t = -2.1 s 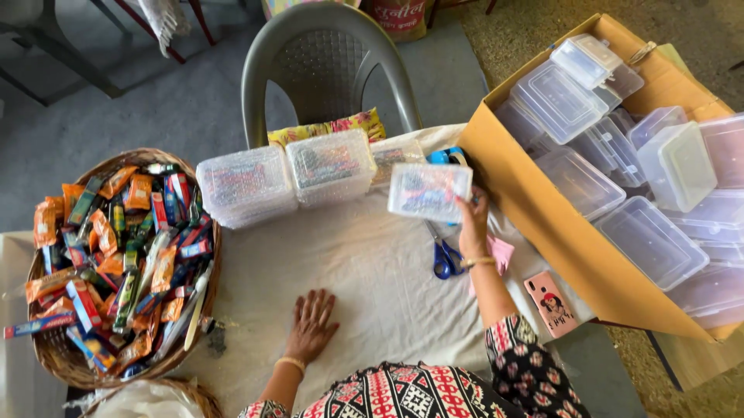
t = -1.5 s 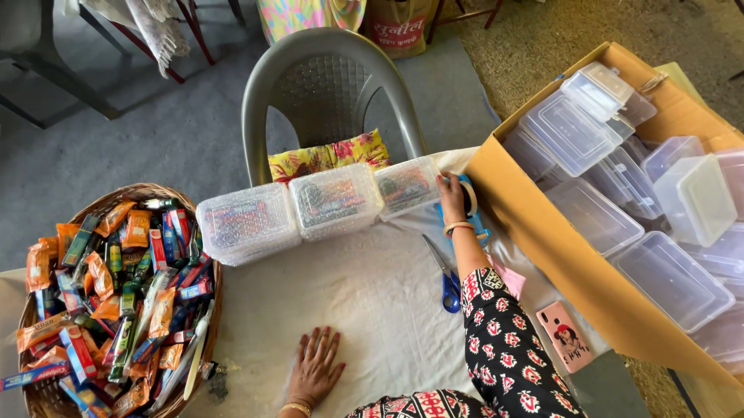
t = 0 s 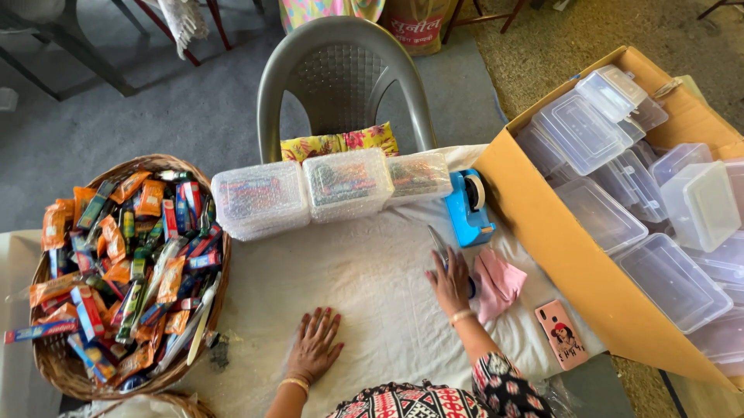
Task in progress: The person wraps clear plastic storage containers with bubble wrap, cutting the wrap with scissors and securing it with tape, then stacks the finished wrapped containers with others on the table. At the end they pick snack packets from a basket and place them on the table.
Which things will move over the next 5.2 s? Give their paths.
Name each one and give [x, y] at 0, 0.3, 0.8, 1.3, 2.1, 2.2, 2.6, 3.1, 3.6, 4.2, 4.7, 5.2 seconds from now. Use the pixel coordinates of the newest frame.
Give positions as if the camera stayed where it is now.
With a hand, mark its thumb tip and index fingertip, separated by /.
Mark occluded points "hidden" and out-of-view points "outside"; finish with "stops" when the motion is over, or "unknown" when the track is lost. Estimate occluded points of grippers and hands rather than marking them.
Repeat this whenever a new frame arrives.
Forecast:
pink cloth: [498, 282] [503, 276] [496, 272] [404, 335] [424, 330] [423, 330] [419, 325] [405, 317] [330, 333] [388, 304] [400, 316] [396, 316]
small dark green packet: hidden hidden hidden hidden hidden hidden hidden [137, 403] [178, 392] [219, 380] [209, 374] [209, 374]
left hand: [342, 343]/[337, 313] [341, 339]/[336, 310] outside/[289, 401] [290, 413]/[292, 397] [155, 305]/[143, 292] [152, 301]/[147, 286] [139, 293]/[136, 279] [206, 307]/[208, 304] [320, 346]/[314, 333] [288, 319]/[283, 314] [219, 273]/[215, 269] [188, 262]/[189, 262]
right hand: [427, 271]/[434, 248] [464, 286]/[469, 267] [507, 279]/[506, 270] [409, 339]/[400, 333] [415, 325]/[411, 321] [416, 325]/[412, 321] [421, 325]/[422, 323] [406, 317]/[405, 318] [320, 338]/[314, 334] [381, 308]/[380, 304] [396, 315]/[394, 308] [394, 312]/[390, 314]

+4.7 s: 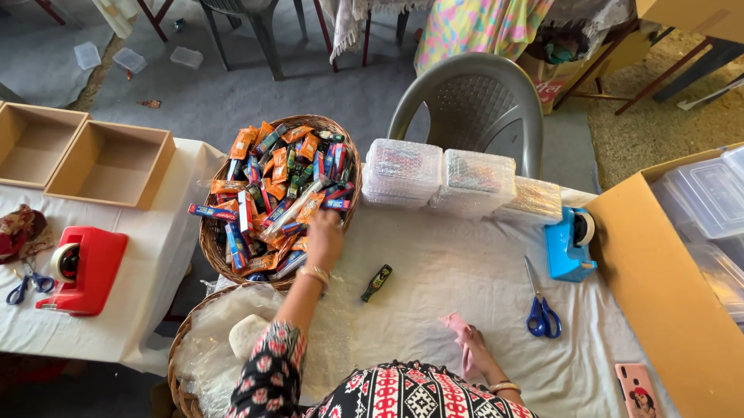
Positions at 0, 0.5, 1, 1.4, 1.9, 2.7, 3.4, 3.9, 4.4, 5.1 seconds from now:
pink cloth: [460, 334] [459, 331] [424, 311] [430, 310] [461, 335] [460, 329] [427, 307] [456, 312] stops
orange snack packet: [309, 208] [317, 206] [371, 262] [413, 306] [370, 255] stops
left hand: [338, 225]/[335, 220] [321, 206]/[319, 207] [409, 305]/[409, 282] [409, 294]/[405, 288] [374, 279]/[374, 263] [321, 209]/[314, 204] [410, 286]/[409, 276] [387, 278]/[389, 267] [289, 195]/[286, 185] [353, 208]/[348, 191]
right hand: [465, 327]/[460, 322] [466, 323]/[459, 324] [423, 290]/[403, 300] [427, 300]/[423, 289] [459, 326]/[459, 318] [469, 311]/[458, 310] [426, 299]/[420, 294] [455, 314]/[464, 301] [450, 319]/[463, 306] [450, 318]/[463, 306]

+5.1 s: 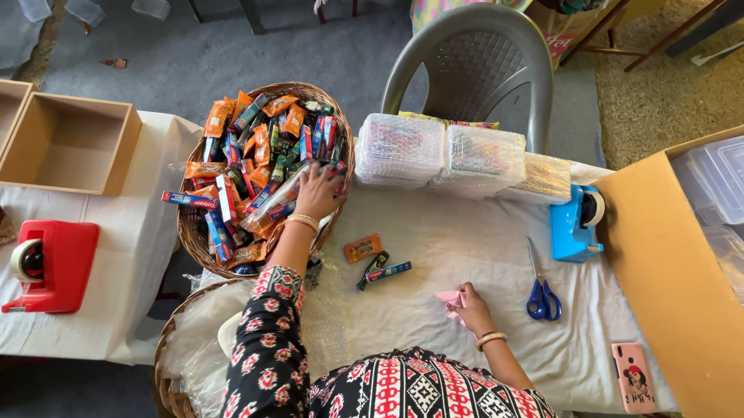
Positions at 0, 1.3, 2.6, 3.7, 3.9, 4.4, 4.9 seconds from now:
blue and red toothpaste box: hidden [289, 166] [312, 187] stops
toothbrush in clear wrapper: [277, 197] hidden [292, 140] stops
left hand: [344, 197]/[339, 178] [294, 175]/[285, 160] [312, 173]/[282, 153] [276, 197]/[282, 180] [248, 181]/[247, 167] [270, 159]/[264, 149] [285, 164]/[285, 163]

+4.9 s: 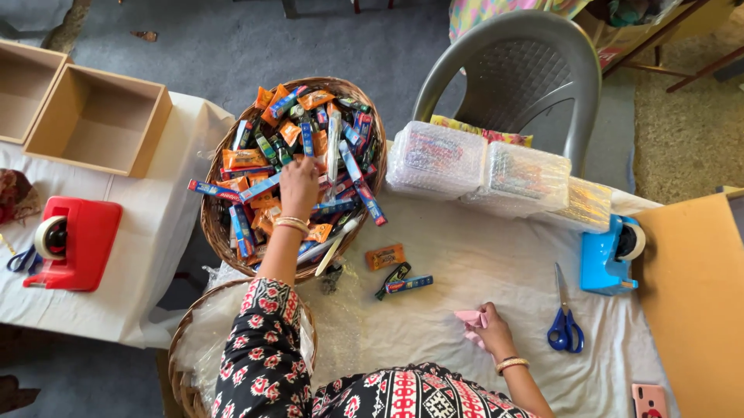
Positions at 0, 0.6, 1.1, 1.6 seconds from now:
left hand: [315, 168]/[315, 166] [242, 223]/[239, 221] [229, 232]/[217, 217] [234, 234]/[232, 226]

